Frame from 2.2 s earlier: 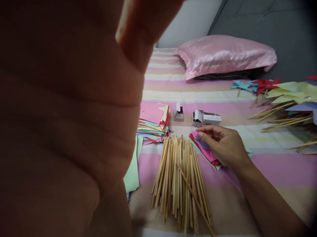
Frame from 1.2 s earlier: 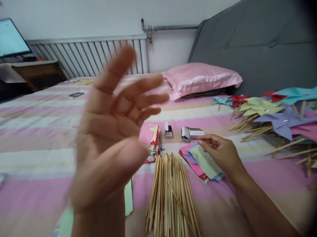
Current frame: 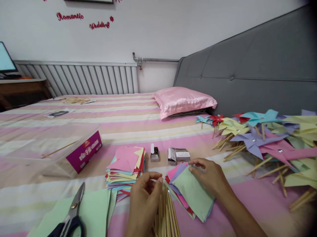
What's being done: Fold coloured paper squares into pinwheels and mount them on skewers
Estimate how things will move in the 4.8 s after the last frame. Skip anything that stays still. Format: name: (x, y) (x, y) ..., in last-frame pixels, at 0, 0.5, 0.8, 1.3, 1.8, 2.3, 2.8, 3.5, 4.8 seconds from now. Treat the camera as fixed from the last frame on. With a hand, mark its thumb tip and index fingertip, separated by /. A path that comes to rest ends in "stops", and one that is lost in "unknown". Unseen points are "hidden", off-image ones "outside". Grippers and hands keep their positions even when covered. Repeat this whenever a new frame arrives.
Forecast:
purple paper square (pinwheel): (177, 178) hidden hidden hidden hidden hidden hidden (174, 188) (151, 166)
light green slit paper square: (195, 192) (184, 185) (182, 184) (180, 183) (178, 184) (177, 184) (177, 188) (178, 186) (178, 183)
left hand: (163, 178)/(161, 177) (168, 182)/(167, 174) (173, 182)/(176, 176) (170, 184)/(177, 184) (164, 177)/(171, 174) (170, 180)/(178, 179) (168, 180)/(169, 179) (172, 184)/(171, 181) (142, 172)/(140, 177)
right hand: (192, 167)/(188, 165) (189, 160)/(188, 162) (187, 161)/(188, 160) (186, 162)/(187, 161) (186, 160)/(188, 159) (187, 160)/(188, 159) (186, 162)/(188, 160) (187, 163)/(187, 161) (175, 180)/(166, 168)

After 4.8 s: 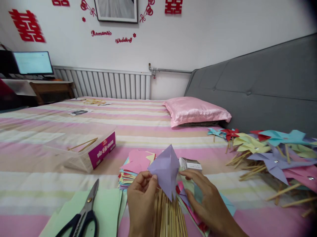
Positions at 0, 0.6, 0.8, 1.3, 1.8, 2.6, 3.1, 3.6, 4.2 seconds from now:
purple paper square (pinwheel): (166, 170) (163, 168) (174, 171) (181, 193) (175, 189) (178, 192) (182, 194) (184, 198) (183, 200)
light green slit paper square: (197, 191) (191, 177) (194, 170) stops
left hand: (159, 175)/(155, 179) (148, 171)/(145, 174) (158, 173)/(155, 177) (176, 183)/(178, 183) (166, 176)/(168, 181) (171, 180)/(172, 186) (177, 185)/(177, 189) (181, 192)/(181, 189) (183, 192)/(184, 194)
right hand: (189, 189)/(180, 175) (189, 191)/(183, 187) (190, 190)/(184, 183) (187, 190)/(182, 180) (191, 193)/(185, 195) (188, 201)/(188, 202) (191, 200)/(196, 204) (190, 192)/(197, 198) (187, 194)/(194, 200)

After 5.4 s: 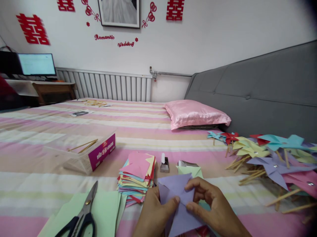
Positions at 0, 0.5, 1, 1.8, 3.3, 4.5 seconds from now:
purple paper square (pinwheel): (180, 203) (180, 200) (178, 198) (168, 187) (177, 187) (181, 194)
left hand: (183, 197)/(182, 197) (184, 194)/(184, 194) (180, 192)/(180, 192) (169, 181)/(170, 178) (183, 190)/(182, 194) (184, 194)/(181, 190)
right hand: (185, 201)/(186, 191) (189, 193)/(189, 168) (189, 192)/(188, 170) (180, 204)/(175, 200) (183, 192)/(188, 202) (187, 192)/(189, 179)

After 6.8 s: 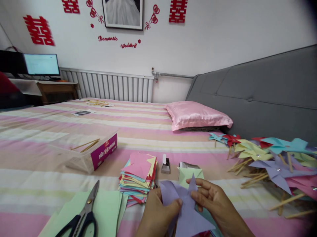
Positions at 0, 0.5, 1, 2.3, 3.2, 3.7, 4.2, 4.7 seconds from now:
purple paper square (pinwheel): (184, 205) (173, 194) (164, 186) (178, 189) (178, 189) (183, 194) (187, 209) (186, 212)
right hand: (190, 190)/(186, 183) (196, 178)/(194, 170) (182, 205)/(177, 195) (182, 193)/(186, 202) (185, 192)/(192, 186) (187, 193)/(189, 178) (189, 212)/(185, 190) (187, 216)/(183, 186)

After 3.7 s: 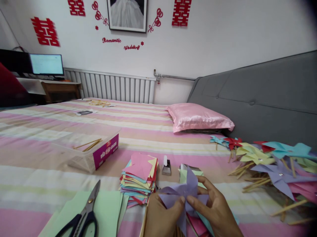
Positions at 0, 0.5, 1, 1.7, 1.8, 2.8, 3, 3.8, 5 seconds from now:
purple paper square (pinwheel): (185, 196) (188, 211) (187, 214) (187, 212) (186, 210) (172, 189) (173, 189) (178, 186) (179, 185)
left hand: (186, 198)/(185, 199) (190, 206)/(185, 211) (183, 217)/(184, 217) (186, 213)/(185, 218) (185, 210)/(184, 215) (172, 185)/(168, 188) (174, 186)/(171, 191) (177, 188)/(176, 197) (181, 189)/(181, 195)
right hand: (188, 195)/(191, 180) (190, 214)/(186, 192) (188, 218)/(184, 188) (189, 214)/(185, 179) (188, 209)/(186, 177) (179, 214)/(172, 208) (179, 212)/(175, 209) (183, 194)/(183, 203) (181, 195)/(183, 204)

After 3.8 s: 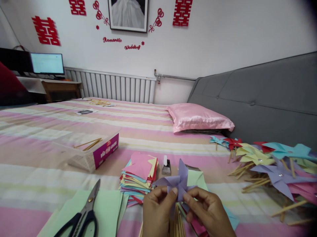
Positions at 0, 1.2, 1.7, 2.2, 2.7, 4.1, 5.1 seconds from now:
purple paper square (pinwheel): (178, 186) (179, 185) (147, 169) (144, 170) (144, 169) (153, 172) (152, 172)
left hand: (177, 187)/(176, 196) (181, 189)/(181, 194) (146, 170)/(146, 171) (143, 171)/(144, 173) (143, 171)/(144, 173) (151, 174)/(152, 178) (150, 174)/(151, 177)
right hand: (182, 194)/(183, 203) (181, 195)/(183, 203) (178, 195)/(177, 189) (161, 185)/(155, 184) (167, 185)/(162, 189) (168, 187)/(165, 190) (174, 192)/(166, 195)

